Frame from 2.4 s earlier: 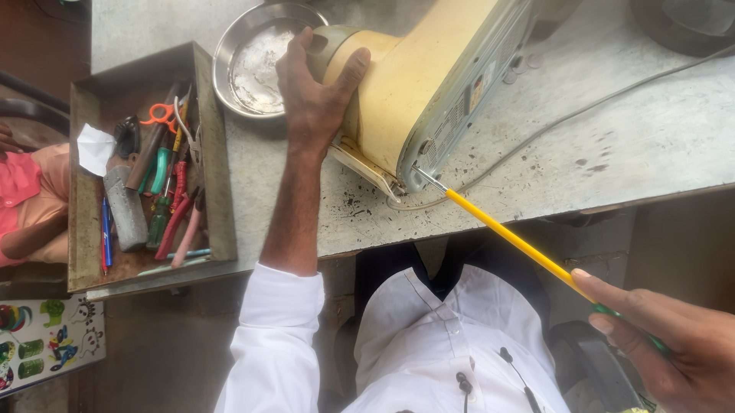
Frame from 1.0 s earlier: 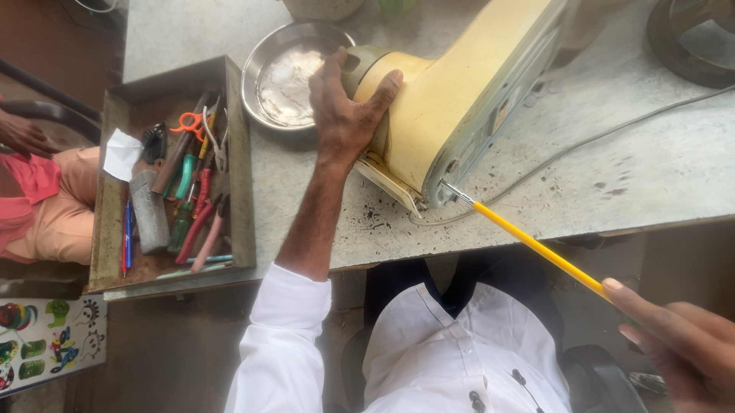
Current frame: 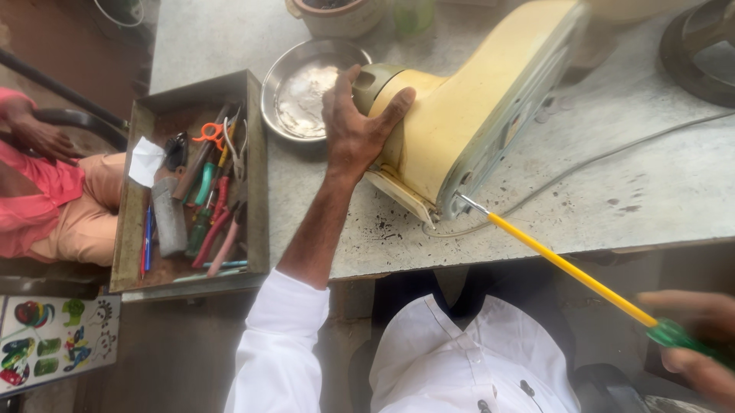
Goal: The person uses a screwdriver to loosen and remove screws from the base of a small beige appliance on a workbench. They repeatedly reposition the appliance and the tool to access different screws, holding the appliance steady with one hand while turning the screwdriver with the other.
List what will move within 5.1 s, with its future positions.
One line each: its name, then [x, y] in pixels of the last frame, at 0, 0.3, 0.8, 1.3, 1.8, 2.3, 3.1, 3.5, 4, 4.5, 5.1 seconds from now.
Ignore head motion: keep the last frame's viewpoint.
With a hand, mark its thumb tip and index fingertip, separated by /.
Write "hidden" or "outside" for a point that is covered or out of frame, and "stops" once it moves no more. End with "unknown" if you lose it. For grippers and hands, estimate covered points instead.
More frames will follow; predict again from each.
beige mixer grinder appliance: [465, 115] [462, 107] [462, 108] [455, 116] [453, 121] [450, 118] [453, 122] stops
long yellow screwdriver with green handle: [597, 288] [606, 284] [598, 294] [591, 285] [590, 283] [574, 282] [576, 289] [572, 290] [573, 294] [570, 290] [576, 290]
left hand: [405, 98]/[357, 71] [392, 80]/[370, 76] [388, 72]/[361, 70] [391, 78]/[364, 76] [392, 78]/[363, 75] [390, 80]/[363, 76] [394, 80]/[365, 76] [391, 83]/[362, 77] [391, 76]/[362, 73] [387, 83]/[359, 77] [383, 83]/[355, 76]
right hand: [666, 351]/[654, 307] [687, 347]/[674, 319] [663, 345]/[651, 326] [658, 355]/[637, 315] [650, 322]/[648, 335] [645, 352]/[623, 307] [644, 341]/[622, 308] [639, 344]/[617, 323] [639, 345]/[613, 318] [633, 339]/[619, 318] [634, 331]/[619, 310]

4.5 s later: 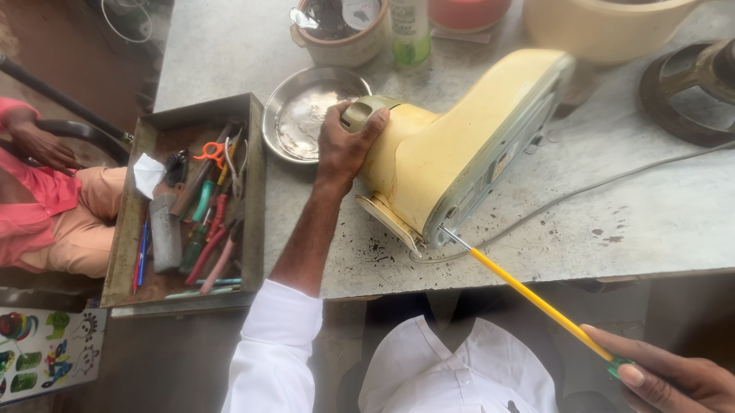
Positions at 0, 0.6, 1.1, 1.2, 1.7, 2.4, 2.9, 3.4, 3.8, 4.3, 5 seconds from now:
right hand: [617, 368]/[604, 347] [618, 360]/[604, 338] [618, 362]/[605, 340] [618, 361]/[604, 342] [627, 377]/[604, 338] [604, 365]/[600, 342] [605, 382]/[586, 337] [609, 360]/[600, 344] [619, 375]/[594, 335] [613, 370]/[596, 343] [605, 377]/[582, 340]

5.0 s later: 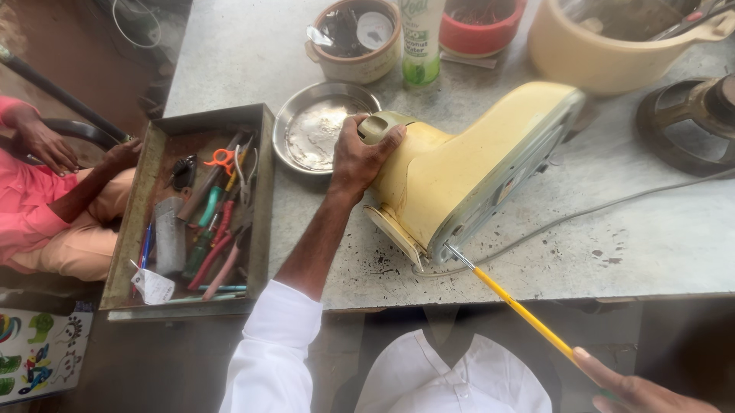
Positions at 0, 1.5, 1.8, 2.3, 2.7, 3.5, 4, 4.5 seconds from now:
beige mixer grinder appliance: [459, 172] [517, 165] [520, 168] [521, 167] [517, 173] [506, 166] [509, 170] [511, 172]
long yellow screwdriver with green handle: [557, 342] [626, 298] [622, 281] [648, 257] [649, 294] [648, 311] [662, 259] [644, 263]
left hand: [400, 132]/[371, 122] [522, 208]/[489, 134] [520, 208]/[492, 138] [516, 211]/[491, 140] [521, 204]/[503, 136] [500, 172]/[460, 139] [502, 176]/[465, 154] [504, 176]/[469, 150]
right hand: [605, 397]/[582, 359] [664, 367]/[667, 320] [651, 342]/[657, 298] [717, 312]/[674, 277] [725, 355]/[680, 307] [717, 376]/[691, 331] [708, 325]/[715, 290] [702, 348]/[703, 301]

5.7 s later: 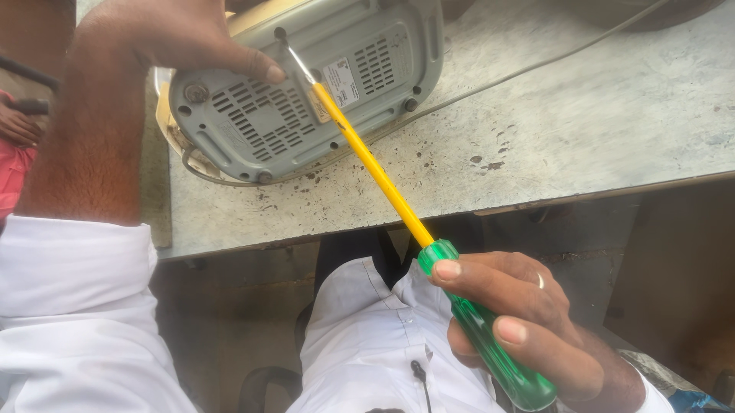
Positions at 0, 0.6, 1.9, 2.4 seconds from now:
beige mixer grinder appliance: [299, 75] [298, 73] [295, 75] [279, 87]
long yellow screwdriver with green handle: [402, 209] [380, 201] [420, 156] [344, 237]
left hand: [272, 84]/[240, 51] [274, 84]/[244, 48] [273, 86]/[246, 44] [286, 115]/[248, 31]
right hand: [446, 321]/[495, 307] [411, 297]/[462, 297] [451, 241]/[460, 165] [389, 330]/[370, 323]

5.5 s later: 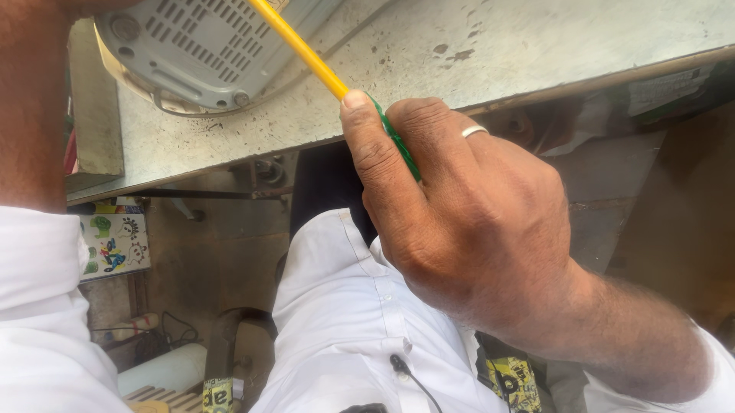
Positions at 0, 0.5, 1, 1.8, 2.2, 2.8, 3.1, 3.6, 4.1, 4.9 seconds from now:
beige mixer grinder appliance: hidden hidden [215, 14] outside outside outside outside outside outside outside
long yellow screwdriver with green handle: [339, 89] [311, 97] [234, 90] [464, 91] [433, 88] [354, 85] [421, 90] [440, 100] [421, 92] [434, 89]
right hand: [382, 152]/[352, 90] [358, 139]/[326, 97] [299, 189]/[277, 117] [477, 168]/[506, 144] [439, 153]/[474, 120] [381, 161]/[356, 104] [440, 151]/[465, 99] [449, 131]/[478, 141] [436, 146]/[468, 107] [444, 151]/[478, 103]

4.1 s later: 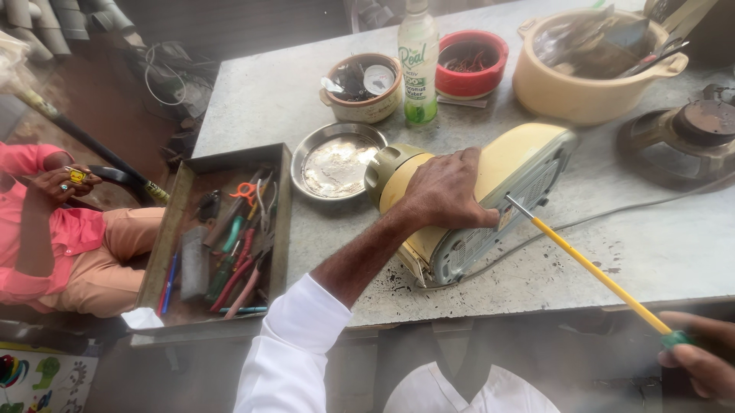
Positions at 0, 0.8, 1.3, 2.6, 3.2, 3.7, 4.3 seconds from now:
beige mixer grinder appliance: [478, 198] [474, 199] [476, 199] [479, 198] [481, 196] [486, 196] [502, 195]
long yellow screwdriver with green handle: [620, 294] [618, 291] [622, 284] [616, 294] [608, 296] [597, 288] [625, 292]
left hand: [492, 220]/[474, 165] [489, 221]/[471, 165] [490, 220]/[470, 164] [496, 220]/[476, 162] [513, 209]/[479, 157] [514, 212]/[481, 149] [538, 233]/[494, 149]
right hand: [658, 333]/[659, 308] [653, 335]/[653, 305] [656, 325]/[670, 307] [664, 339]/[660, 328] [650, 338]/[651, 323] [637, 340]/[645, 318] [708, 324]/[673, 321]

